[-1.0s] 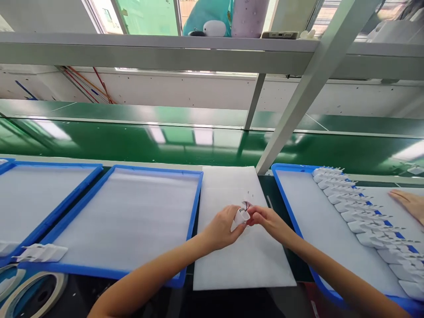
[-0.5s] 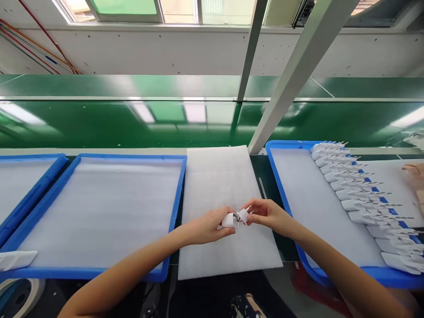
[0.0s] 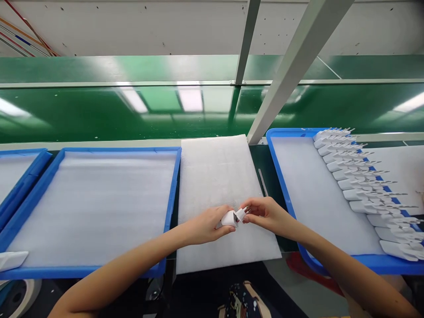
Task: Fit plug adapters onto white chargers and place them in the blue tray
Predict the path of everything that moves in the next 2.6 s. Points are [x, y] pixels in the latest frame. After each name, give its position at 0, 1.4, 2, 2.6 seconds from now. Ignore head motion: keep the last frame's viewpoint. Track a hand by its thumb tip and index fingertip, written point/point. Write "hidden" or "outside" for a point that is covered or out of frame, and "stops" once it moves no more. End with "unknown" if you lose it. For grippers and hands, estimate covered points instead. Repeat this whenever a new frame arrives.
left hand: [234, 229]/[236, 221] [238, 236]/[235, 225] [236, 231]/[241, 209] [235, 226]/[235, 212]
right hand: [243, 219]/[240, 217] [242, 228]/[236, 225] [241, 214]/[240, 206] [240, 227]/[241, 216]

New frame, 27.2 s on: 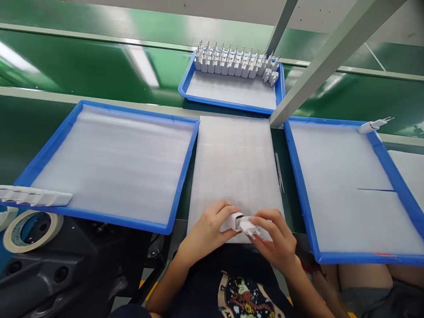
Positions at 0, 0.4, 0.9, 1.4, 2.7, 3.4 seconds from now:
white charger with two-pin plug: [238, 223] [248, 230] [246, 232] [251, 244] [247, 262] [246, 256]
left hand: [238, 228]/[242, 213] [248, 242]/[251, 225] [252, 249]/[251, 230] [254, 261]/[252, 242] [255, 286]/[249, 262] [255, 274]/[247, 257]
right hand: [251, 228]/[249, 221] [260, 233]/[255, 231] [262, 234]/[251, 228] [263, 245]/[259, 243] [259, 269]/[254, 267] [256, 264]/[251, 262]

